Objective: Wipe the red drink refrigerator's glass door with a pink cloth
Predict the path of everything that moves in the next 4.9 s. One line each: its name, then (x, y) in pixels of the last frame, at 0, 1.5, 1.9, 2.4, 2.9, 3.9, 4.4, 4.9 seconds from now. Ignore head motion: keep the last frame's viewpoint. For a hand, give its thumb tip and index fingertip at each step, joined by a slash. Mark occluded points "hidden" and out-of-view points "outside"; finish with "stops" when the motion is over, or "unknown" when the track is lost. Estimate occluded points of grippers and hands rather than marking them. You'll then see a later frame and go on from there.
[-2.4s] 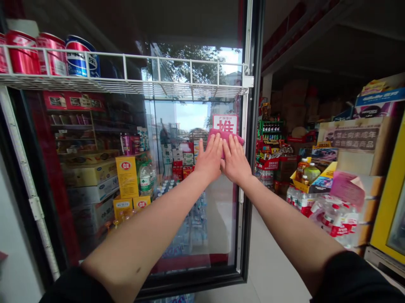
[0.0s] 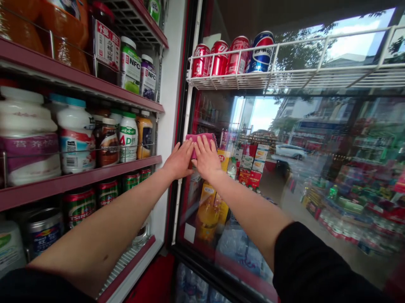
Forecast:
pink cloth: (201, 145) (236, 201) (221, 193) (199, 170) (273, 176) (281, 171) (383, 199) (324, 178)
left hand: (194, 170)/(195, 143) (226, 223)/(230, 197) (210, 217)/(208, 200) (205, 254)/(198, 234) (206, 244)/(200, 222) (285, 196)/(277, 167) (371, 235)/(370, 195) (317, 208)/(318, 176)
right hand: (192, 160)/(194, 142) (231, 215)/(230, 199) (217, 204)/(206, 192) (191, 184)/(187, 166) (252, 185)/(257, 165) (263, 187)/(262, 165) (338, 210)/(342, 185) (296, 196)/(300, 170)

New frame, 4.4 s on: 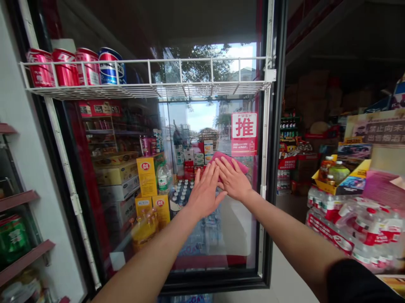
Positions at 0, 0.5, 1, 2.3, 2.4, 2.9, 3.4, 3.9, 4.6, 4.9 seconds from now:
pink cloth: (229, 166) (201, 163) (169, 166) (244, 150) (244, 152) (245, 166) (245, 180) (244, 193) (244, 170) (244, 162)
left hand: (223, 192)/(218, 167) (196, 187)/(189, 164) (169, 187)/(157, 165) (242, 173)/(244, 150) (243, 174)/(244, 151) (243, 189)/(245, 167) (244, 203)/(245, 181) (243, 218)/(246, 194) (242, 188)/(242, 167) (237, 180)/(240, 158)
right hand: (214, 182)/(210, 164) (188, 183)/(183, 162) (164, 174)/(157, 168) (252, 159)/(248, 146) (252, 160)/(248, 147) (251, 173)/(248, 163) (251, 189)/(248, 178) (250, 203)/(246, 190) (246, 185)/(246, 168) (237, 179)/(241, 159)

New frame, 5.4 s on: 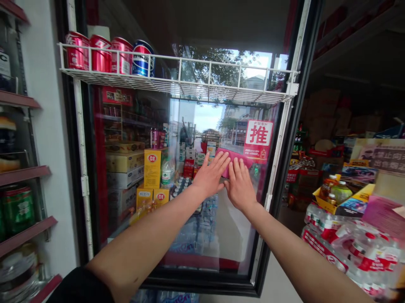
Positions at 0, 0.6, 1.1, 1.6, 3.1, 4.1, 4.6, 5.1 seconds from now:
pink cloth: (232, 162) (187, 154) (150, 149) (117, 146) (105, 183) (103, 192) (128, 194) (146, 194)
left hand: (226, 182)/(230, 159) (182, 176)/(181, 150) (147, 172)/(145, 146) (114, 170)/(110, 142) (102, 208)/(99, 180) (112, 192)/(100, 183) (139, 195)/(125, 184) (156, 198)/(141, 184)
right hand: (226, 180)/(229, 163) (181, 175)/(182, 154) (146, 170)/(145, 148) (114, 168)/(110, 145) (101, 203)/(95, 185) (127, 231)/(123, 215) (158, 217)/(156, 202) (173, 228)/(172, 212)

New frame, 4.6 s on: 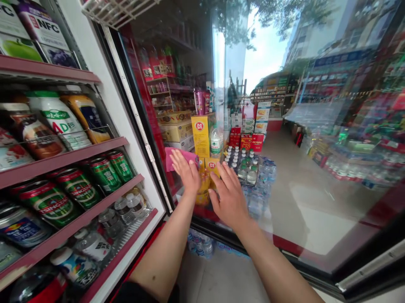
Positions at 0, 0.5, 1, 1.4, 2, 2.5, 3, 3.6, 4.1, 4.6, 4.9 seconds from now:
pink cloth: (182, 161) (197, 162) (233, 169) (247, 169) (258, 156) (288, 148) (339, 146) (399, 126) (361, 188) outside outside
left hand: (191, 162)/(177, 151) (209, 167)/(191, 151) (246, 177)/(229, 158) (257, 182)/(250, 161) (275, 165)/(256, 141) (307, 168)/(306, 136) (358, 175)/(371, 137) outside (381, 215)/outside outside outside
right hand: (214, 189)/(209, 173) (233, 206)/(231, 188) (270, 241)/(269, 221) (307, 259)/(304, 237) (338, 264)/(335, 241) (350, 272)/(351, 248) (387, 285)/(385, 259) (399, 290)/(392, 263) (388, 288)/(381, 262) (393, 296)/(383, 268) (383, 290)/(372, 263)

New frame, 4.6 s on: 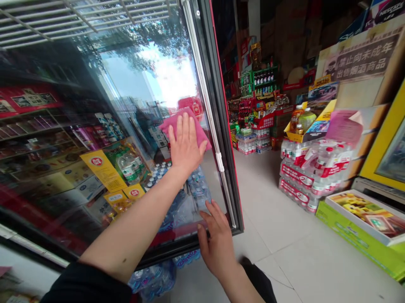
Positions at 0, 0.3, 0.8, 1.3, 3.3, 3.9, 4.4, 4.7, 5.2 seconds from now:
pink cloth: (185, 131) (193, 143) (203, 177) (147, 131) (95, 150) (164, 136) (71, 156) (20, 169) outside
left hand: (205, 145)/(193, 120) (212, 153)/(202, 130) (210, 188)/(214, 170) (174, 137)/(150, 114) (62, 234)/(57, 210) (7, 272)/(15, 248) outside outside outside
right hand: (204, 225)/(198, 214) (202, 225)/(197, 214) (202, 227)/(197, 217) (191, 203)/(185, 190) (95, 169)/(70, 153) (164, 151)/(152, 131) (78, 173)/(47, 160) (27, 190)/outside outside

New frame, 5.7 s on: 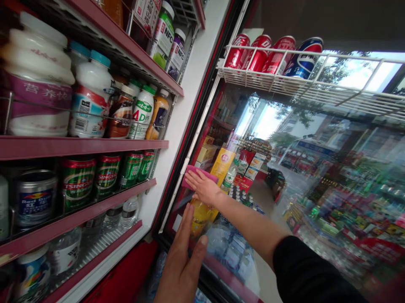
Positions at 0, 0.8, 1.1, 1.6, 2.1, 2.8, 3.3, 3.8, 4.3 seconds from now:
pink cloth: (201, 178) (217, 206) (236, 182) (248, 209) (298, 180) (311, 227) (346, 242) outside outside
left hand: (201, 235)/(190, 208) (211, 243)/(197, 214) (223, 243)/(206, 215) (253, 256)/(229, 223) (283, 271)/(255, 233) (333, 280)/(293, 232) outside/(325, 251) outside/(336, 264) outside/(341, 275)
right hand: (192, 194)/(184, 178) (208, 217)/(202, 198) (222, 196)/(219, 176) (237, 223)/(233, 203) (280, 191)/(282, 170) (300, 238)/(292, 218) (322, 247)/(333, 228) (383, 226)/outside (371, 237)/outside

